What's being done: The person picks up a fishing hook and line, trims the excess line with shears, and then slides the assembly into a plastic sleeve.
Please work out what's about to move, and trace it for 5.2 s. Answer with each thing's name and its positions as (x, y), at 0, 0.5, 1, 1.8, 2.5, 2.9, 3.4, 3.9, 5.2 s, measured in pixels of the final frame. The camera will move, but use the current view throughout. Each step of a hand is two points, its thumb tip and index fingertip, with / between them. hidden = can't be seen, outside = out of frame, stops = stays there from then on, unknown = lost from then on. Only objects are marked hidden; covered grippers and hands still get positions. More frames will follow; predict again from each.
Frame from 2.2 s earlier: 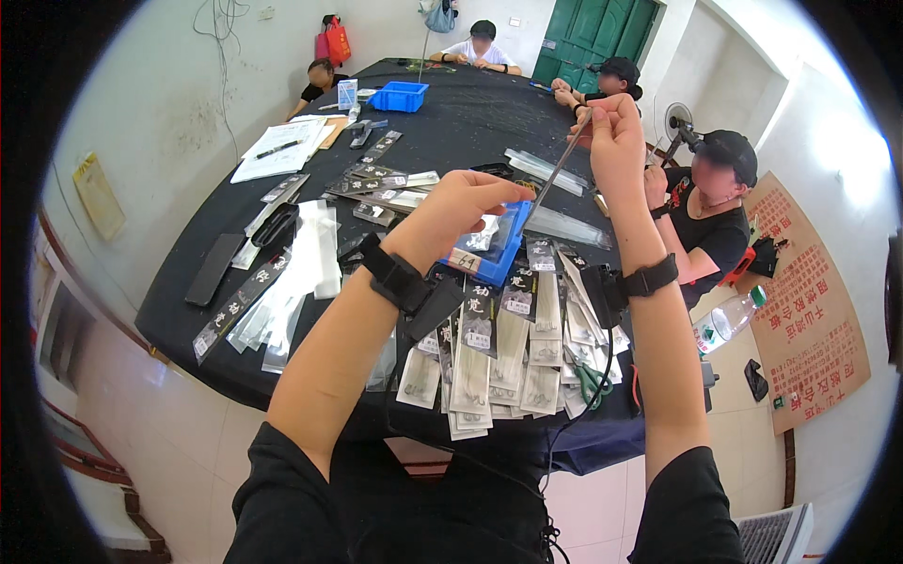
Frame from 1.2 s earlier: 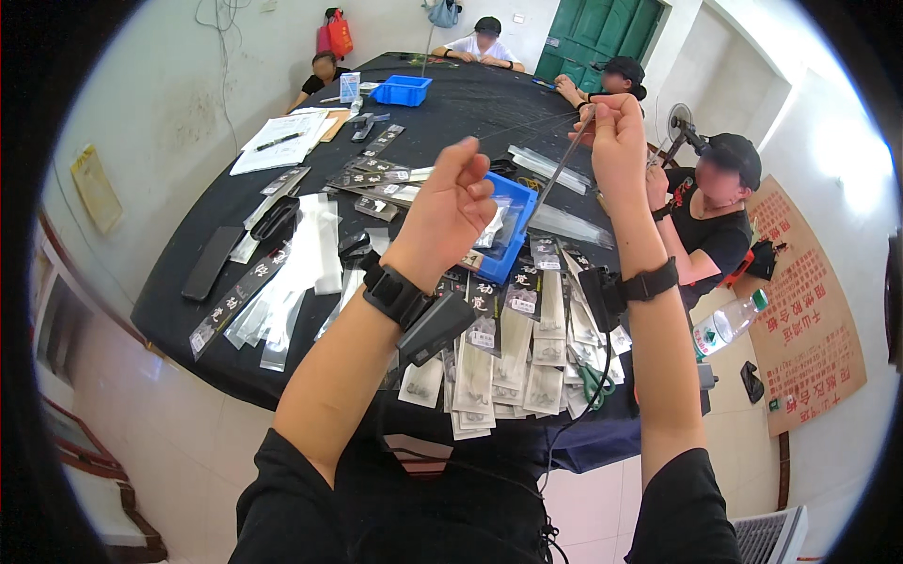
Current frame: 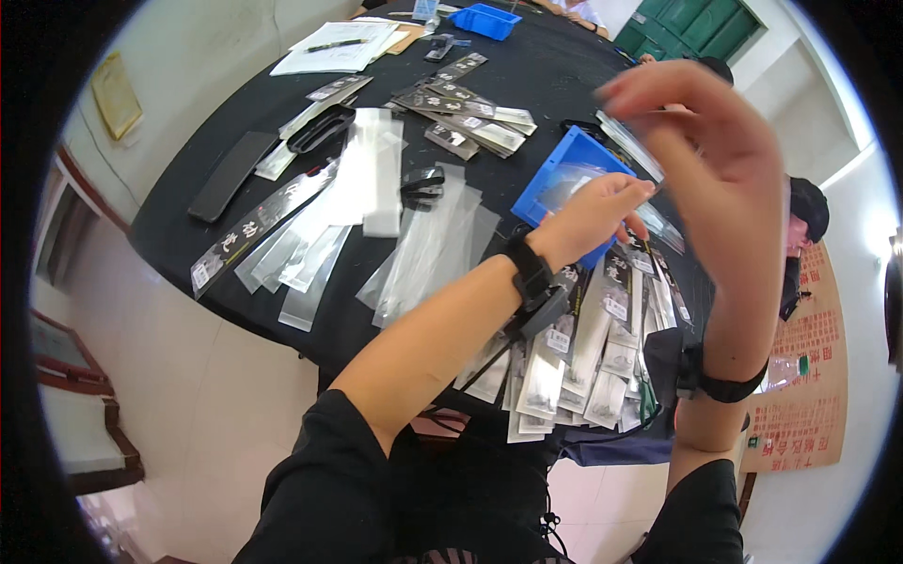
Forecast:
clear plastic sleeve: hidden (412, 272) (416, 258) (403, 237) (768, 102) (824, 129) (796, 133) (784, 150) (763, 150)
right hand: (651, 128)/(636, 110) (415, 257)/(396, 243) (421, 222)/(402, 217) (429, 182)/(427, 172) (804, 118)/(797, 107) (805, 126)/(790, 107) (767, 104)/(753, 90) (762, 103)/(751, 95) (755, 109)/(741, 91)

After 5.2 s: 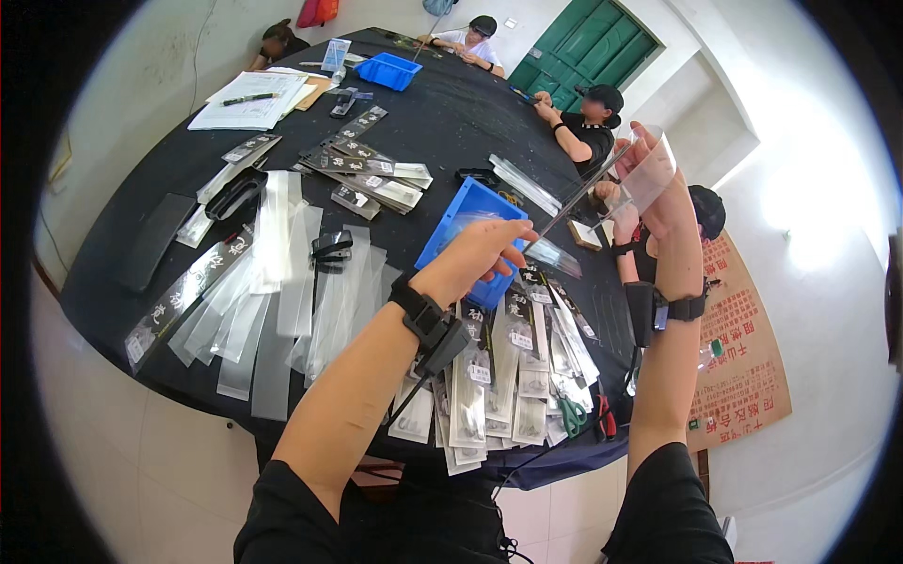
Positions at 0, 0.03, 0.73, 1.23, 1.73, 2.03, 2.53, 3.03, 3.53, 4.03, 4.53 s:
clear plastic sleeve: (648, 175) (647, 175) (577, 183) (566, 170) (566, 175) (563, 174) (579, 150) (454, 179) (346, 314) (335, 330) (335, 330)
left hand: (526, 226)/(531, 241) (525, 226)/(531, 241) (542, 212)/(532, 207) (593, 145)/(572, 125) (607, 143)/(598, 130) (610, 143)/(597, 132) (626, 109)/(604, 112) (439, 240)/(425, 234) (340, 366)/(334, 359) (335, 434)/(351, 427) (406, 507)/(412, 503)
right hand: (640, 140)/(628, 124) (639, 140)/(628, 124) (533, 240)/(529, 233) (514, 252)/(516, 230) (601, 340)/(624, 286) (611, 421)/(631, 374) (607, 453)/(625, 410) (608, 475)/(618, 442) (590, 447)/(593, 428) (610, 425)/(609, 414) (617, 351)/(618, 347)

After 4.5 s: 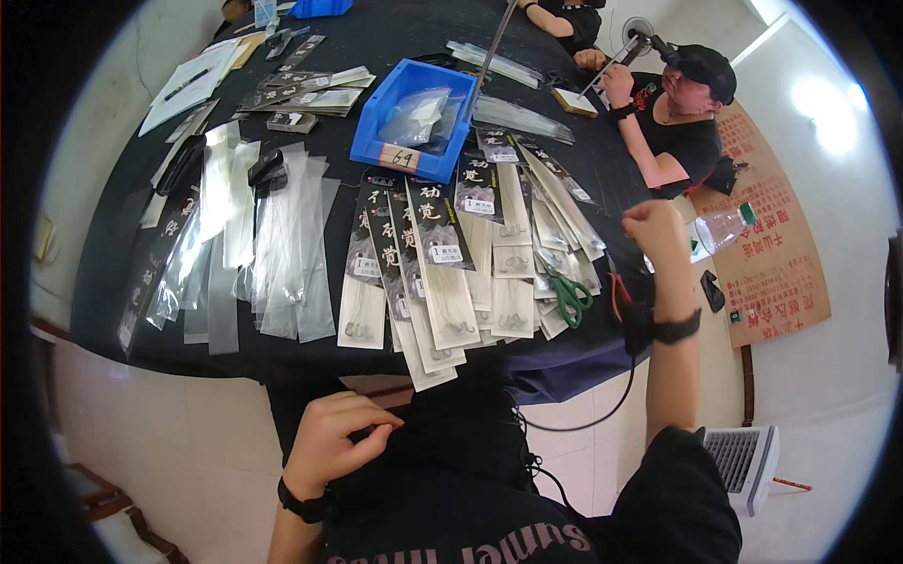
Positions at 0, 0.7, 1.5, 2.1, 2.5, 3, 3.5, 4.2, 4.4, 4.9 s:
fishing hook with line: hidden (606, 213) (623, 228) (442, 406) (440, 411) (433, 404) (432, 406) (428, 407) stops
left hand: (387, 428)/(392, 423) (392, 433)/(395, 426) (402, 443)/(412, 431) (431, 417)/(431, 423) (434, 416)/(436, 425) (415, 404)/(424, 414) (417, 408)/(426, 417) (416, 405)/(421, 408) (417, 408)/(421, 409) (417, 419)/(413, 421)
right hand: (628, 222)/(629, 217) (613, 215)/(620, 211) (633, 243)/(630, 242) (469, 416)/(470, 402) (464, 418)/(466, 406) (460, 407)/(454, 393) (451, 409)/(452, 396) (443, 411)/(447, 401) stops

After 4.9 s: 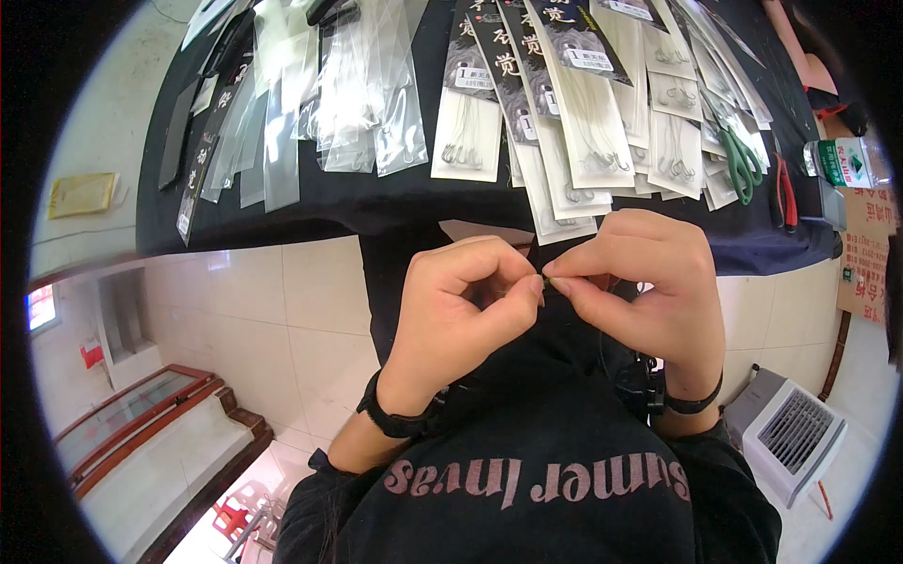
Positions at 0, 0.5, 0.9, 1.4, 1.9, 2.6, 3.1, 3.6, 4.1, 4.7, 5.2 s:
fishing hook with line: (545, 278) (546, 285) (542, 293) (545, 304) (547, 313) (549, 314) (548, 320) (548, 313) (545, 303) (540, 294) (546, 303)
left hand: (532, 286)/(526, 288) (532, 290)/(526, 292) (531, 304)/(522, 302) (529, 316)/(517, 318) (534, 326)/(523, 323) (533, 322)/(527, 315) (533, 337)/(522, 329) (527, 322)/(519, 322) (530, 315)/(529, 315) (519, 301)/(520, 302) (530, 309)/(527, 310)
right hand: (576, 280)/(576, 271) (571, 286)/(576, 277) (572, 294)/(573, 283) (570, 305)/(573, 294) (556, 310)/(569, 294) (565, 311)/(580, 302) (556, 313)/(568, 302) (560, 307)/(572, 295) (565, 293)/(574, 288) (558, 299)/(563, 280) (560, 300)/(568, 288)

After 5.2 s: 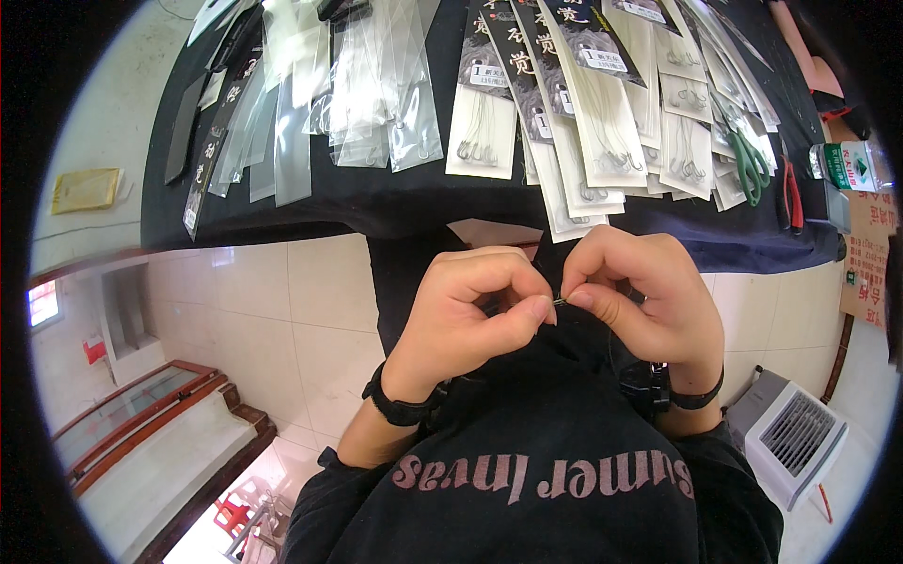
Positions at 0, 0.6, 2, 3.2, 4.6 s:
fishing hook with line: (559, 300) (563, 306) (555, 290) (548, 259) (545, 267)
left hand: (542, 307)/(539, 307) (548, 316)/(546, 318) (541, 293)/(544, 293) (531, 267)/(531, 255) (538, 276)/(535, 268)
right hand: (573, 297)/(581, 285) (572, 295)/(579, 280) (571, 293)/(577, 276) (562, 266)/(572, 255) (560, 274)/(564, 256)

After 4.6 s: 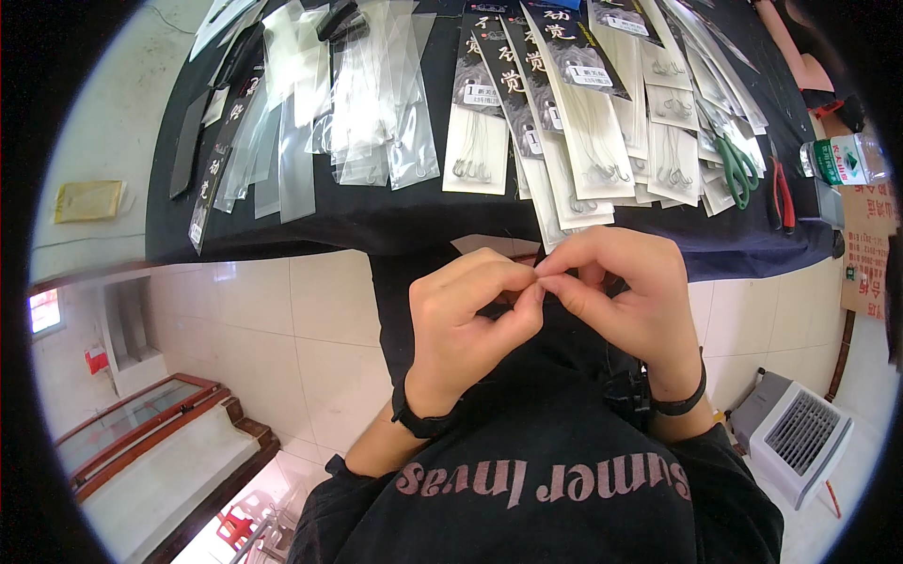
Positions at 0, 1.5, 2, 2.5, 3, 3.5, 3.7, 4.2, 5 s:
fishing hook with line: (539, 278) (573, 288) (564, 298) (563, 300) (562, 309) (614, 284) (622, 279) (630, 277) (617, 289)
left hand: (532, 287)/(530, 279) (506, 300)/(524, 269) (541, 305)/(563, 277) (536, 307)/(556, 280) (530, 310)/(554, 278) (506, 322)/(510, 226) (446, 327)/(471, 213) (498, 334)/(527, 258) (525, 398)/(542, 412)
right hand: (554, 285)/(557, 267) (585, 279)/(586, 270) (578, 289)/(580, 276) (577, 289)/(579, 281) (580, 300)/(580, 289) (648, 266)/(656, 262) (669, 253)/(676, 250) (688, 235)/(694, 239) (670, 237)/(671, 245)

